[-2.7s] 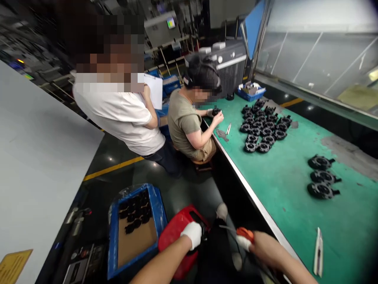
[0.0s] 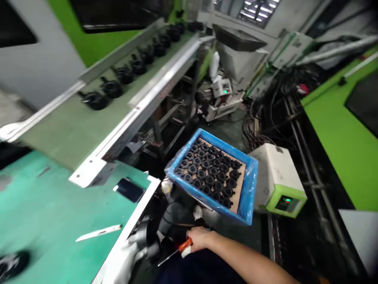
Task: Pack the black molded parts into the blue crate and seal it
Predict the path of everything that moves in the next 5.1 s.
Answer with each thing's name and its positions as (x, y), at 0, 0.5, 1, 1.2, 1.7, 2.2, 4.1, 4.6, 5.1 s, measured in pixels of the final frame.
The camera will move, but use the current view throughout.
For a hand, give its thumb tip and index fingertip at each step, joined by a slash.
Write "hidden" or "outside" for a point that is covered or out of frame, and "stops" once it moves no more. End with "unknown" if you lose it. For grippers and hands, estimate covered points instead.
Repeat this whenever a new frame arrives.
orange-handled screwdriver: (181, 249) (223, 219) (228, 215) (232, 217) (236, 217) (235, 219) hidden hidden (123, 263)
bunch of black molded parts: hidden (239, 180) (252, 178) (256, 182) (250, 190) stops
bunch of black molded parts: (13, 265) (13, 265) (13, 265) (13, 265) (13, 265) (13, 265) (13, 265) outside outside
right hand: (188, 257)/(191, 244) (226, 225)/(225, 221) (232, 221)/(231, 218) (235, 221)/(234, 219) (238, 220)/(236, 218) (238, 223)/(236, 221) unknown

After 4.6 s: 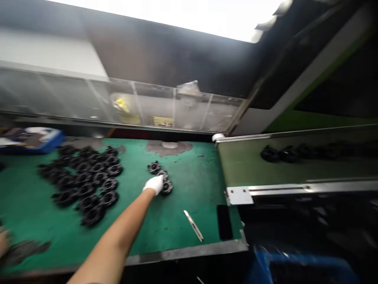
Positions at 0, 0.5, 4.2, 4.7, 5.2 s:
bunch of black molded parts: (165, 183) (158, 220) outside outside outside
left hand: (167, 183)/(164, 180) (158, 217)/(154, 216) outside outside outside

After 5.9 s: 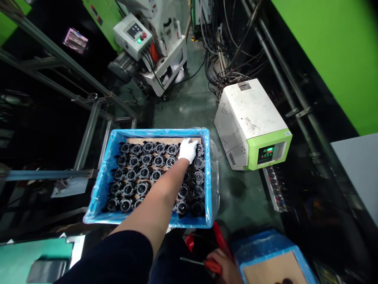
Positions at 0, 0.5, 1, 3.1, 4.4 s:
orange-handled screwdriver: (208, 265) (228, 223) (213, 190) (104, 260) (104, 260)
left hand: (198, 147)/(197, 142) (195, 176)/(195, 169) (198, 192)/(197, 181) outside unknown
right hand: (208, 271)/(207, 264) (229, 233)/(230, 230) (213, 205)/(220, 201) outside (131, 261)/(125, 260)

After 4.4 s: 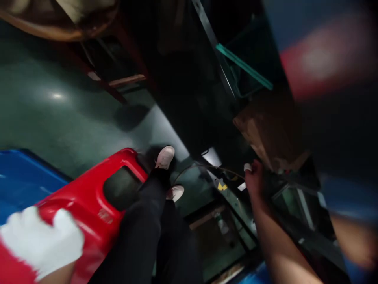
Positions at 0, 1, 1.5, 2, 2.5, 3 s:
brown cardboard sheet: (272, 130) (257, 122) (350, 278) hidden outside outside
right hand: (245, 165)/(253, 160) (258, 168)/(261, 155) unknown

